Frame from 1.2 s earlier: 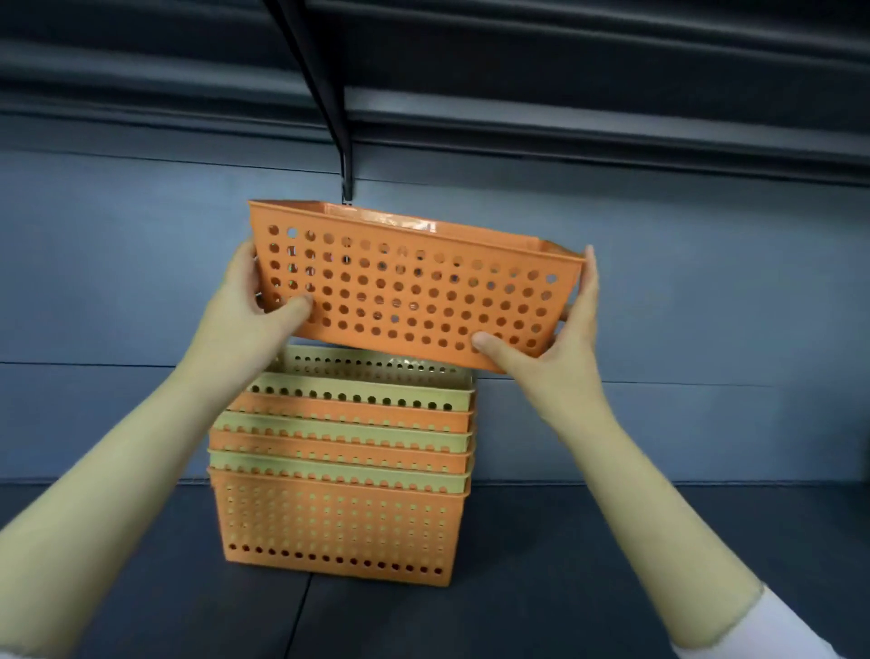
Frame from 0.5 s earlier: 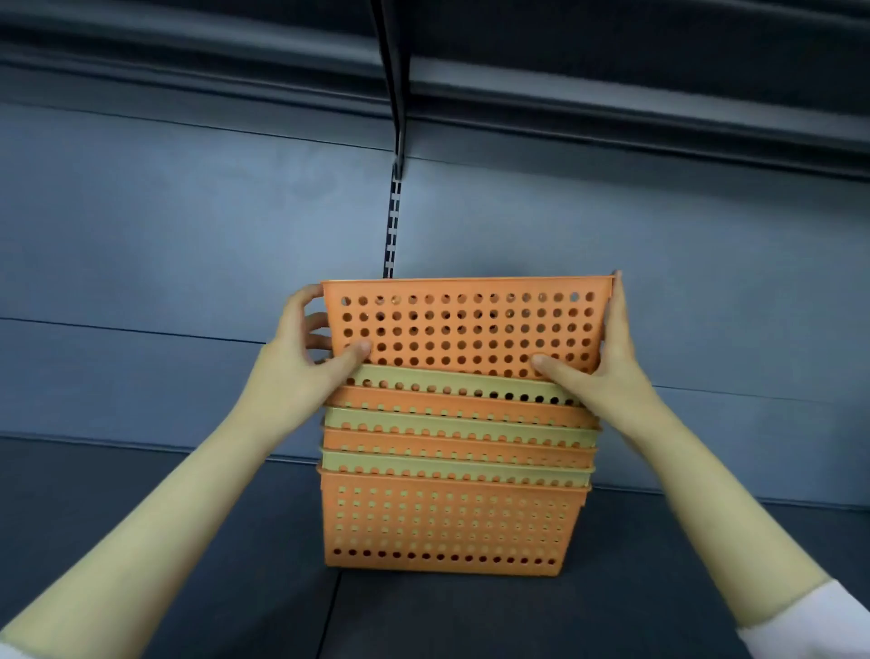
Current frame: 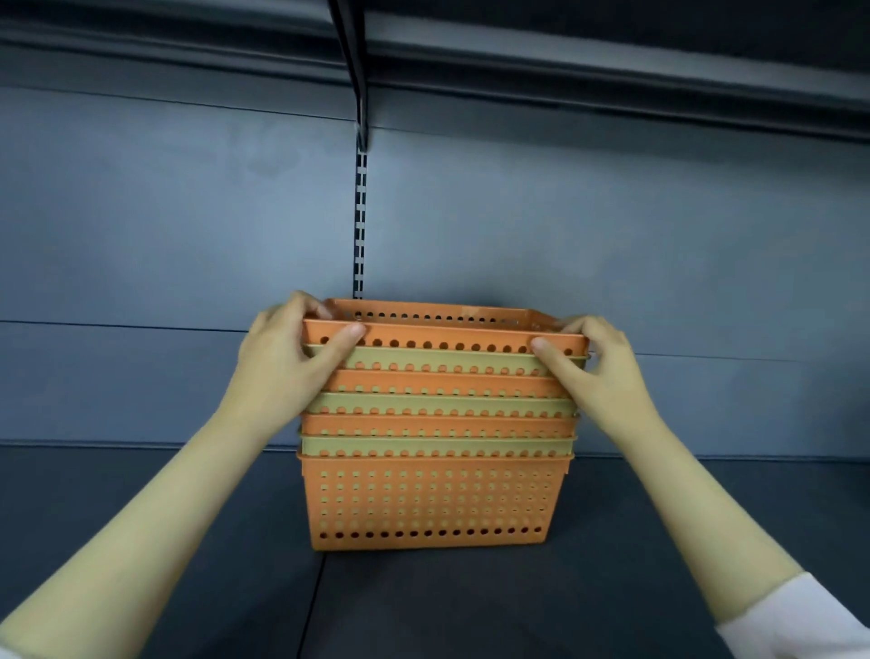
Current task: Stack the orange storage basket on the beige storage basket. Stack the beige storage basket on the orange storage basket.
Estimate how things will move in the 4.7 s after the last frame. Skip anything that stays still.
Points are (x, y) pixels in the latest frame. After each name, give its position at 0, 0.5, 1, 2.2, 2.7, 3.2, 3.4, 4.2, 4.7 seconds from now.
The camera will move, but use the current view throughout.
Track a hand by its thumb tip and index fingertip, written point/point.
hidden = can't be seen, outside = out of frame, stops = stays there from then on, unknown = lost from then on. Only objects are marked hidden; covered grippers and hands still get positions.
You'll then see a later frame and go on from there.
beige perforated basket: hidden outside outside outside outside (713, 298) (619, 269) (442, 274) (439, 308)
left hand: (362, 327)/(338, 325) (628, 356)/(610, 342) outside outside/(838, 405) outside/(831, 358) (707, 270)/(652, 218) (592, 241)/(527, 174) (369, 265)/(320, 199) (323, 273)/(334, 268)
right hand: (536, 340)/(550, 345) (731, 349)/(723, 338) outside outside outside outside (788, 304)/(794, 262) (542, 285)/(584, 217) (545, 302)/(554, 270)

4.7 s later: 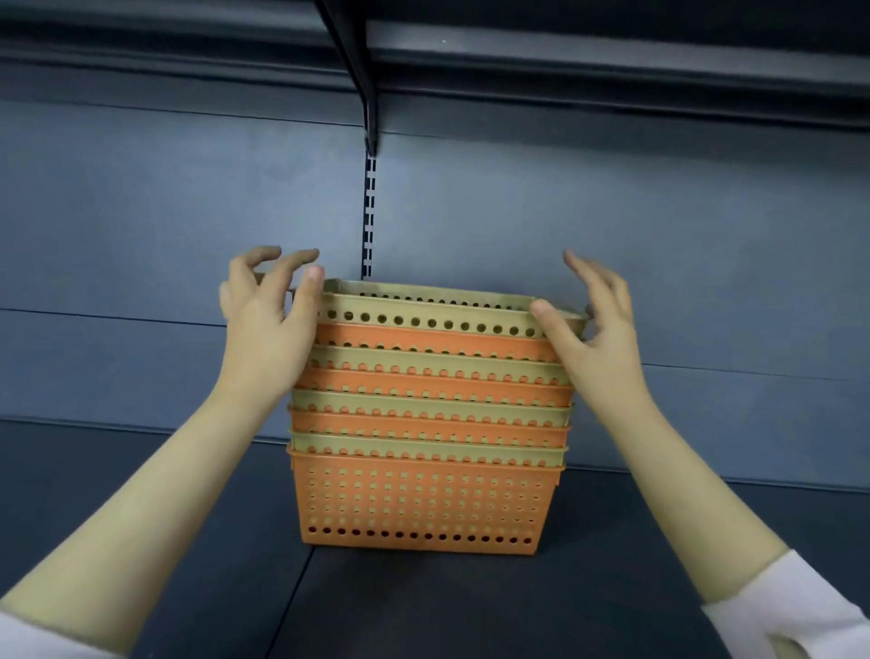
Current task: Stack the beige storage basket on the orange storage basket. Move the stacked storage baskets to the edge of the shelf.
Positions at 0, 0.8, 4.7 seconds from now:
orange perforated basket: (438, 341) (440, 342) outside
beige perforated basket: (438, 311) (441, 316) outside
stack of orange and beige baskets: (427, 451) (430, 447) outside
left hand: (312, 275)/(327, 269) (344, 404)/(334, 386) outside
right hand: (533, 308)/(548, 275) (513, 418)/(534, 377) outside

